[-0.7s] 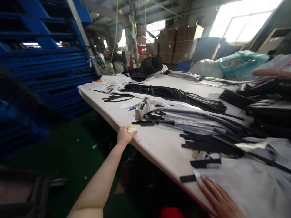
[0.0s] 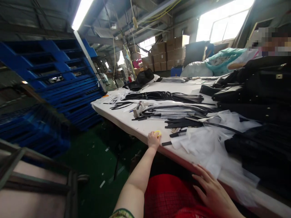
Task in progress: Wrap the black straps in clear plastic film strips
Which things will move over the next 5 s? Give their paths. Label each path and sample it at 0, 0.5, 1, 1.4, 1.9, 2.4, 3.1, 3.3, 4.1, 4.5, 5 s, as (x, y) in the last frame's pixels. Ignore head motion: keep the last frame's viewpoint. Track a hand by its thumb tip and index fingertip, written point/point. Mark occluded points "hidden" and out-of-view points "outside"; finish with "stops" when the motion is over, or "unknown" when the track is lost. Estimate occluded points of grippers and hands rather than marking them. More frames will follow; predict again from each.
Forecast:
black strap: (230, 129) (230, 129) (230, 129) (230, 129) (232, 131) (274, 149) (274, 154) stops
clear plastic film strip: hidden hidden hidden hidden hidden hidden (220, 131) (215, 137) (221, 172) (214, 178) (219, 181)
left hand: (160, 136)/(159, 133) (158, 135)/(158, 132) (158, 136)/(158, 132) (167, 135)/(162, 129) (193, 162)/(189, 149) (194, 140)/(192, 134) (229, 133)/(224, 135) (219, 125)/(218, 129) (217, 194)/(214, 198) (210, 161)/(206, 159) (211, 157)/(207, 159)
right hand: (196, 184)/(190, 177) (201, 178)/(196, 173) (202, 176)/(199, 172) (221, 157)/(218, 152) (238, 131)/(235, 129) outside/(280, 143) outside/(284, 174) (287, 180)/(275, 171) (219, 144)/(214, 144) (208, 162)/(202, 170) (211, 163)/(211, 174)

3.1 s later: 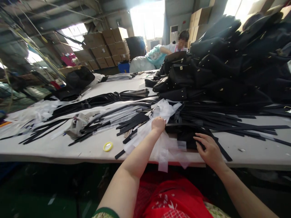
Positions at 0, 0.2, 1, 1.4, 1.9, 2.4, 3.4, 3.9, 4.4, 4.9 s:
black strap: (193, 127) (193, 127) (193, 127) (193, 127) (193, 127) (193, 127) (193, 127) (193, 127) (187, 124) (180, 132)
clear plastic film strip: (160, 121) (157, 128) (163, 160) (156, 173) (161, 172) (161, 170) (166, 173) (166, 173) (162, 178) (159, 170)
left hand: (165, 120)/(163, 122) (157, 117)/(158, 120) (160, 187)/(160, 191) (150, 160)/(151, 156) (152, 153)/(151, 156) (147, 156)/(145, 160) (148, 158)/(147, 163) (154, 155)/(155, 157) (155, 159)/(151, 165) (158, 163)/(152, 165)
right hand: (197, 143)/(193, 138) (194, 142)/(189, 138) (159, 135)/(156, 137) (148, 162)/(148, 171) (154, 159)/(157, 166) (153, 162)/(158, 168) (155, 162)/(160, 167) (154, 157)/(156, 161) (172, 119)/(172, 125) (157, 150)/(157, 151)

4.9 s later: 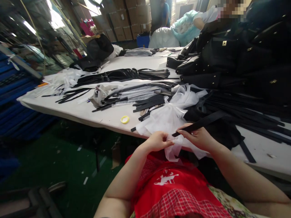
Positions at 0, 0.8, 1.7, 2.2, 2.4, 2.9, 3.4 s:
black strap: (207, 120) (216, 115) (219, 122) (219, 123) (235, 123) (203, 134) (197, 136)
clear plastic film strip: (175, 150) (176, 147) (175, 153) (176, 153) (179, 149) (178, 151) (184, 149)
left hand: (175, 144)/(168, 144) (180, 140)/(178, 145) (185, 152)/(180, 152) (187, 144)/(182, 152) (187, 140)/(182, 150) (190, 140)/(184, 150) (190, 138)/(186, 148)
right hand: (179, 131)/(177, 133) (179, 132)/(176, 132) (195, 129)/(182, 135) (189, 130)/(177, 131) (192, 126)/(180, 129) (202, 126)/(189, 126) (192, 133)/(180, 133)

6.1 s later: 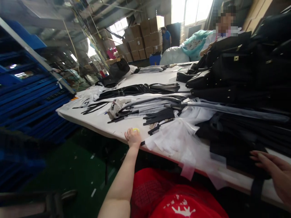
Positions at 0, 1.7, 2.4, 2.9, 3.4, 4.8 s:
clear plastic film strip: hidden (188, 175) (189, 161) (190, 161) (183, 173) (172, 175)
left hand: (138, 134)/(138, 131) (193, 152)/(192, 156) (192, 176)/(185, 175) (183, 175)/(180, 178) (185, 166)/(186, 167) (172, 172)/(171, 175)

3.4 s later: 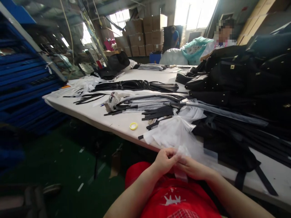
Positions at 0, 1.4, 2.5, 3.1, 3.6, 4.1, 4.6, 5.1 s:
clear plastic film strip: (181, 162) (170, 163) (171, 169) (181, 182) (178, 173) (188, 162) (191, 164) (191, 162)
black strap: hidden (171, 133) (205, 135) (182, 134) (179, 129) (180, 137) (191, 140) (188, 143)
left hand: (184, 156)/(184, 158) (172, 160)/(171, 163) (176, 168)/(175, 170) (176, 160)/(180, 169) (169, 149)/(171, 160) (171, 147)/(170, 156) (178, 146)/(178, 157) (186, 136)/(186, 146)
right hand: (173, 164)/(167, 167) (171, 152)/(166, 155) (199, 139)/(188, 140) (180, 138)/(173, 140) (174, 136)/(165, 136) (184, 126)/(172, 126) (197, 120)/(182, 121) (189, 132)/(175, 132)

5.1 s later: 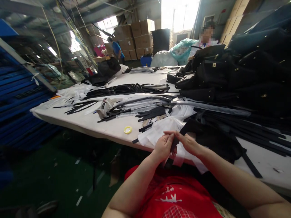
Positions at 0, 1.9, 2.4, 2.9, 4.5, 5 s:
clear plastic film strip: (177, 157) (219, 100) stops
black strap: (176, 140) (217, 101) stops
clear plastic film strip: hidden hidden hidden (186, 140) (163, 166) (157, 162)
left hand: (174, 134)/(176, 144) (130, 132)/(129, 130) (180, 123)/(184, 120) (188, 160)/(193, 156) (156, 151)/(154, 155) (159, 161)/(157, 163)

